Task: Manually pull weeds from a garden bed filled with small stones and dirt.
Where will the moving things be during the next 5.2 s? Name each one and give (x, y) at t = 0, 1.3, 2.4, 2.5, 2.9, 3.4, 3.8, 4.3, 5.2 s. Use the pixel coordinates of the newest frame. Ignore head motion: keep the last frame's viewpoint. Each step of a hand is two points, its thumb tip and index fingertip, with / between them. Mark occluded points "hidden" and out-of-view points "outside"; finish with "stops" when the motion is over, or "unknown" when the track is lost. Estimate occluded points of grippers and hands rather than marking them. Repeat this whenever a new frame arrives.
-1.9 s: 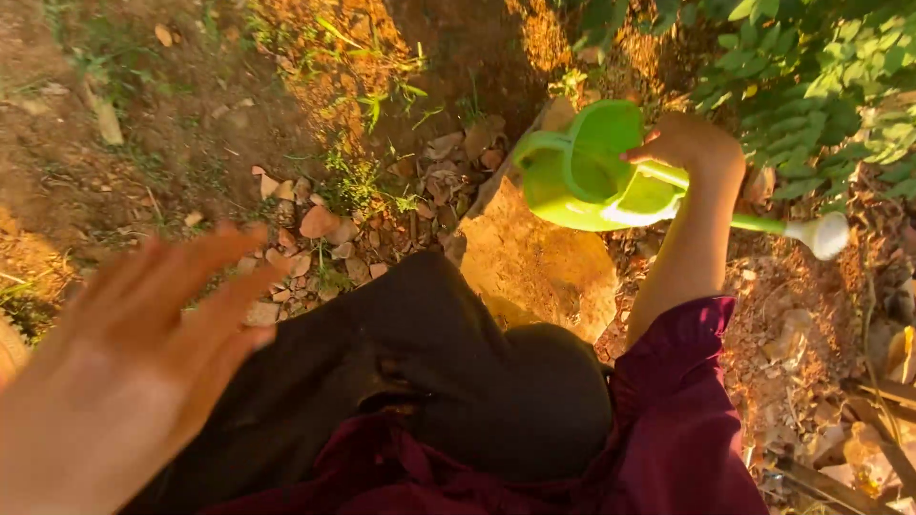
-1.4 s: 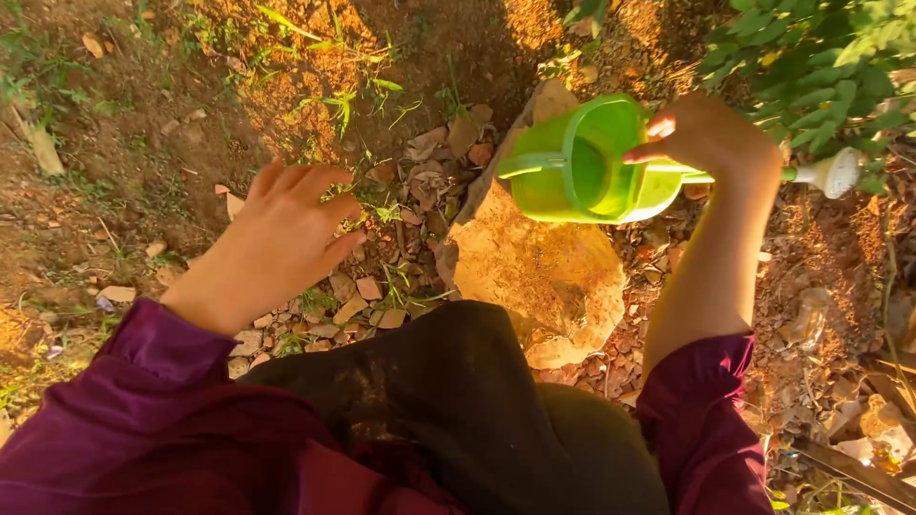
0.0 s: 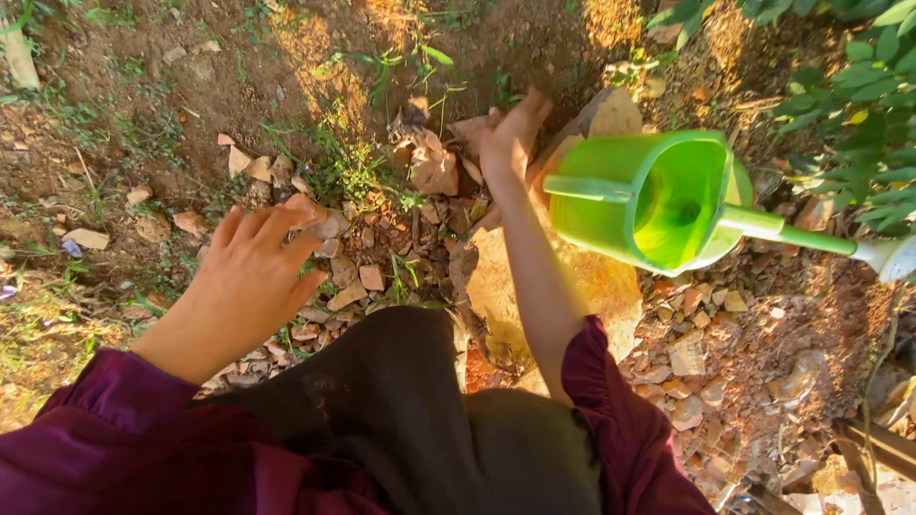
bunch of green weeds: hidden hidden hidden hidden hidden hidden hidden (496, 131) (499, 157)
flat pinkish stone: (431, 163) (431, 163) (431, 163) (431, 163) (431, 163) (459, 197) (454, 188) stops
flat tan-orange stone: hidden hidden (465, 254) (466, 247) (451, 245) (440, 251) stops
flat grey stone: (469, 133) (485, 143) stops
left hand: (320, 277)/(317, 239) (180, 138)/(165, 105) (445, 258)/(453, 249) (461, 260)/(466, 233) (425, 234)/(437, 213) (379, 203)/(380, 180) (379, 195)/(379, 171) (371, 195)/(366, 174) (365, 184)/(359, 162)
right hand: (501, 115)/(531, 78) (499, 140)/(505, 131) (506, 186)/(498, 188) (488, 170)/(485, 164) (468, 148)/(471, 137) (502, 175)/(497, 175) (506, 130)/(503, 102) (488, 113)/(492, 110) (504, 156)/(492, 152)

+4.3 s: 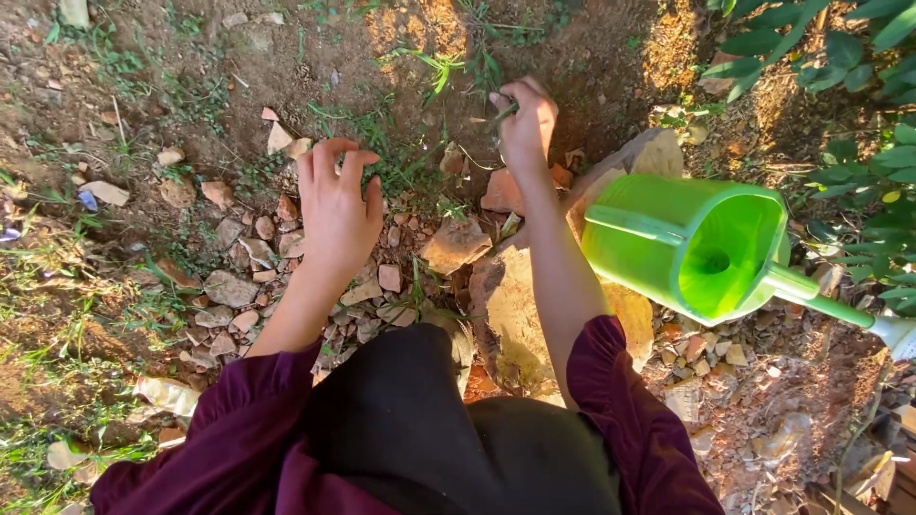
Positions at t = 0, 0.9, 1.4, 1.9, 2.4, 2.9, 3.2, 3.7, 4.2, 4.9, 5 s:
bunch of green weeds: (502, 114) (505, 143) (499, 171) (450, 177) (490, 164) (502, 221) (473, 158) (420, 131) (391, 147) (363, 153) (369, 152)
left hand: (371, 181)/(368, 158) (366, 171)/(362, 145) (366, 166)/(362, 142) (402, 176)/(391, 151) outside/(438, 468) (43, 160)/(129, 139) unknown
right hand: (495, 94)/(500, 91) (510, 143)/(498, 137) (505, 171)/(494, 162) (460, 176)/(454, 171) (464, 159)/(468, 155) (459, 217)/(468, 206) (452, 159)/(457, 151) (417, 134)/(413, 119) (411, 147)/(387, 135) (383, 151)/(373, 145) (392, 157)/(383, 153)

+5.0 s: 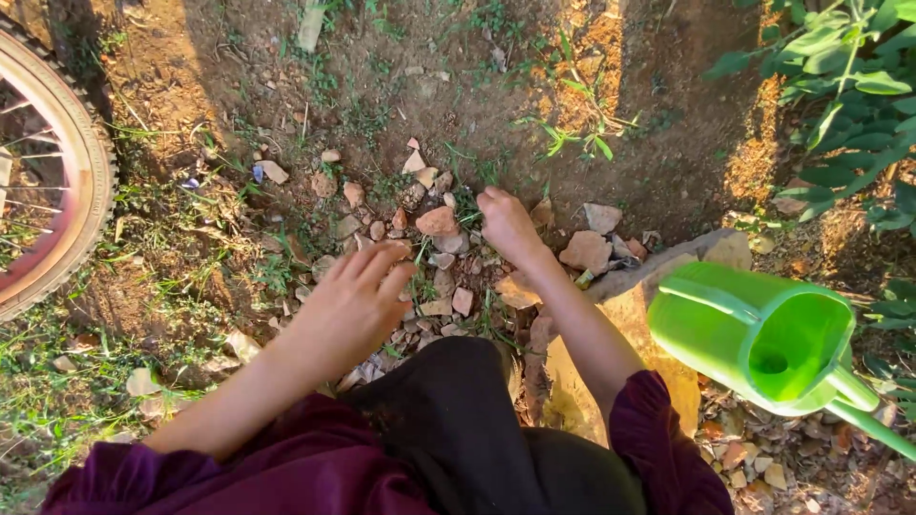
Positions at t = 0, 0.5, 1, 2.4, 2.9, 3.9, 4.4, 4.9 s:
bunch of green weeds: (474, 212) (535, 209) (486, 217) (497, 215) (505, 229) (495, 231) (509, 237) (481, 250)
left hand: (405, 306)/(408, 262) (411, 325)/(415, 285) (426, 331)/(431, 292) (444, 328)/(450, 289) (442, 327)/(449, 289) (441, 325)/(446, 289) (437, 326)/(443, 288) (437, 320)/(442, 281)
right hand: (491, 219)/(485, 214) (539, 210)/(538, 193) (502, 220)/(501, 204) (517, 218)/(507, 210) (522, 219)/(510, 209) (521, 235)/(508, 222) (527, 228)/(507, 220) (498, 250)/(481, 235)

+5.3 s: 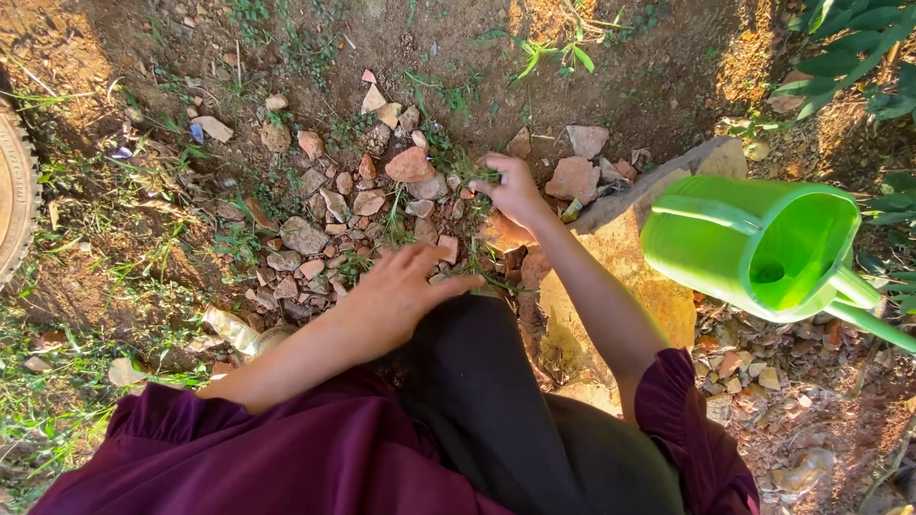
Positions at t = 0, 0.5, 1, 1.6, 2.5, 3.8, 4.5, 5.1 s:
bunch of green weeds: (471, 175) (482, 239) (477, 196) (492, 200) (434, 131) (444, 191) (456, 177) (452, 181)
reddish-orange angular stone: (409, 166) (409, 166) (409, 166) (409, 166) (393, 134) (393, 92) stops
left hand: (417, 299)/(474, 277) (434, 326)/(461, 315) (437, 254)/(440, 225) (474, 212)/(476, 182) (341, 237)/(334, 224) (313, 232)/(309, 221) (385, 199)/(385, 172) (430, 194)/(432, 208)
right hand: (469, 185)/(470, 179) (492, 235)/(479, 229) (477, 214)/(470, 199) (491, 217)/(483, 204) (448, 151)/(441, 134) (440, 203)/(448, 201) (449, 192)/(442, 184) (457, 229)/(439, 213)

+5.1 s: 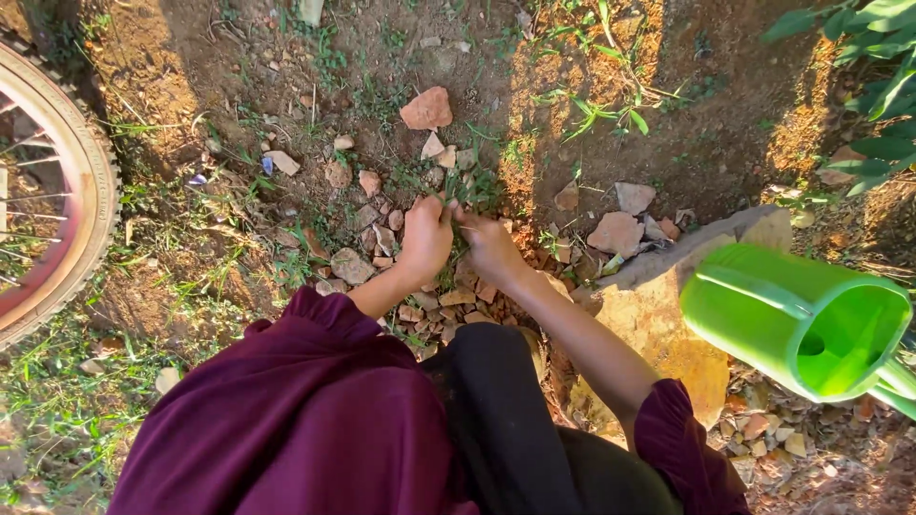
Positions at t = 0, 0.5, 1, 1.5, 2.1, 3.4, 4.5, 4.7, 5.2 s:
bunch of green weeds: (472, 193) (492, 198) (560, 153) (497, 180) (526, 231) (563, 154) (513, 173) (498, 179) (512, 160)
reddish-orange angular stone: (426, 109) (426, 109) (423, 86) (482, 230) (503, 277) stops
left hand: (451, 205)/(452, 218) (490, 184)/(485, 175) (401, 124)/(439, 95) (470, 252)/(471, 210) (465, 258)/(475, 219) (447, 247)/(447, 199) (427, 240)/(424, 194) stops
right hand: (475, 240)/(458, 224) (515, 222)/(498, 199) (553, 174)/(551, 183) (526, 196)/(514, 167) (567, 235)/(566, 227) (544, 174)/(546, 168) (533, 184)/(520, 169) (530, 189)/(511, 170) (513, 182)/(515, 170)

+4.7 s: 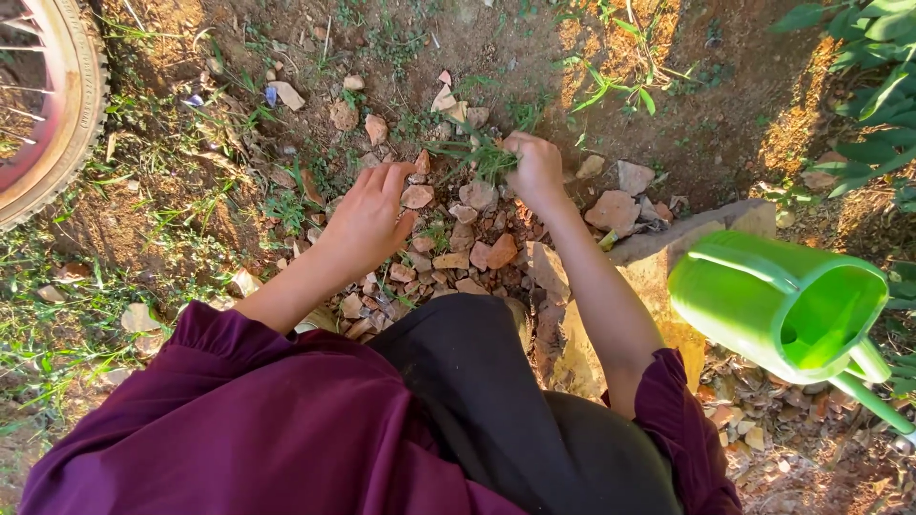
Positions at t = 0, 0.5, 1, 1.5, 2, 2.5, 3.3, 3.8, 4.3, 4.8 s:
bunch of green weeds: (484, 157) (500, 138) (504, 123) (497, 137) (459, 130) (439, 101) (434, 107) (417, 151) (419, 158) (402, 123)
left hand: (410, 215)/(409, 168) (409, 217)/(407, 170) (409, 217)/(406, 170) (447, 221)/(442, 160) (668, 470)/(711, 394) (268, 246)/(256, 178) (282, 221)/(253, 190) (288, 218)/(257, 186) (282, 211)/(250, 179) (280, 210)/(248, 178)
right hand: (515, 170)/(498, 149) (499, 161)/(502, 149) (493, 144)/(493, 137) (505, 155)/(503, 135) (463, 133)/(460, 108) (424, 120)/(422, 116) (434, 133)/(424, 126) (441, 143)/(431, 134) (421, 149)/(417, 143) (398, 123)/(382, 105)

